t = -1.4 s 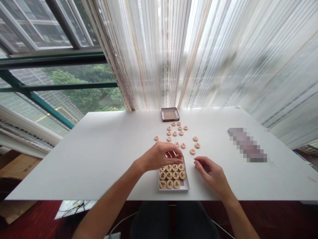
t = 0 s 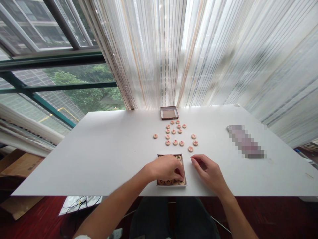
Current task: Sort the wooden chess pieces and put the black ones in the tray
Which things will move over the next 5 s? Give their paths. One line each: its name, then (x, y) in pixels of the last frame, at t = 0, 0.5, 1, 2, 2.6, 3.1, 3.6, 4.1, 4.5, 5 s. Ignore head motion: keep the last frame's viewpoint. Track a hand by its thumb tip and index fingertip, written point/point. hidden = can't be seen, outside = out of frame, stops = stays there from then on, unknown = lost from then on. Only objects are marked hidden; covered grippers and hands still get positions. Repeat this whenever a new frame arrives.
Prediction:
round wooden chess piece with red character: (184, 126) (184, 126) (184, 126) (184, 126) (184, 126) (184, 126) (173, 135) (171, 141) stops
left hand: (183, 180)/(185, 181) (177, 156)/(177, 157) (164, 194)/(163, 158) (156, 144)/(158, 138) (151, 127)/(152, 125) (152, 128)/(154, 127) (167, 137)/(168, 136) (170, 141)/(171, 139) (170, 143)/(171, 139) (172, 144)/(173, 139)
right hand: (194, 160)/(192, 160) (194, 160)/(192, 160) (188, 172)/(185, 164) (199, 138)/(196, 137) (184, 126)/(184, 126) (185, 125)/(185, 125) (175, 140)/(175, 137) (172, 146)/(171, 141) (173, 145)/(172, 140) (174, 144)/(172, 139)

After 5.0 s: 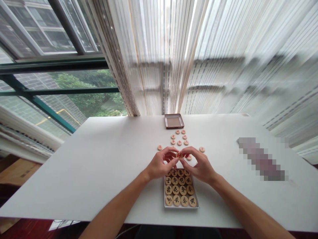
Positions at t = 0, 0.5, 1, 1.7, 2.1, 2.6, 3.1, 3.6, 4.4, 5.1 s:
round wooden chess piece with red character: (179, 155) (179, 156) (178, 157) (179, 157) (179, 157) (173, 163) (170, 172) stops
left hand: (180, 161)/(180, 153) (180, 161)/(180, 153) (178, 157)/(178, 154) (179, 160)/(178, 155) (179, 160)/(177, 156) (177, 167)/(176, 163) (173, 174)/(171, 170) (173, 175)/(174, 171) (173, 173)/(172, 169) (172, 169)/(171, 169)
right hand: (182, 160)/(181, 155) (183, 160)/(180, 155) (182, 161)/(179, 157) (182, 161)/(179, 157) (184, 158)/(182, 153) (188, 152)/(186, 149) (188, 153)/(185, 151) (187, 154)/(185, 152) (187, 154)/(184, 153) (189, 152)/(186, 150)

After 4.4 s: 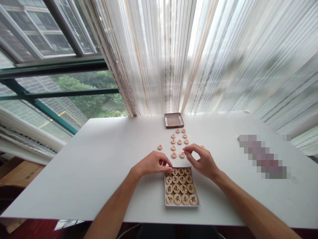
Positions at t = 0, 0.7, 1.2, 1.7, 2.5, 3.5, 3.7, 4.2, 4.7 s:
round wooden chess piece with red character: (202, 147) hidden hidden hidden hidden (202, 147) (202, 146) (194, 144) (179, 156)
left hand: (174, 172)/(173, 168) (172, 168)/(171, 167) (172, 174)/(171, 168) (172, 166)/(171, 165) (168, 151)/(170, 151) (163, 151)/(166, 148) (163, 149)/(166, 148) (173, 152)/(174, 152) (179, 158)/(178, 154)
right hand: (187, 153)/(184, 152) (189, 150)/(186, 149) (189, 150)/(186, 149) (199, 141)/(197, 139) (190, 148)/(186, 146) (203, 148)/(203, 146) (202, 147)/(202, 146) (195, 147)/(194, 143) (182, 161)/(180, 157)

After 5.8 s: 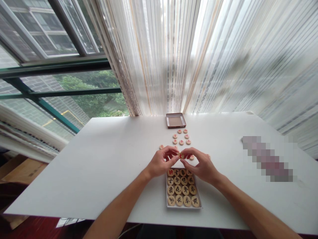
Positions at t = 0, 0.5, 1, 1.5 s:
left hand: (180, 158)/(179, 153) (180, 160)/(180, 153) (177, 164)/(176, 160) (174, 173)/(172, 167)

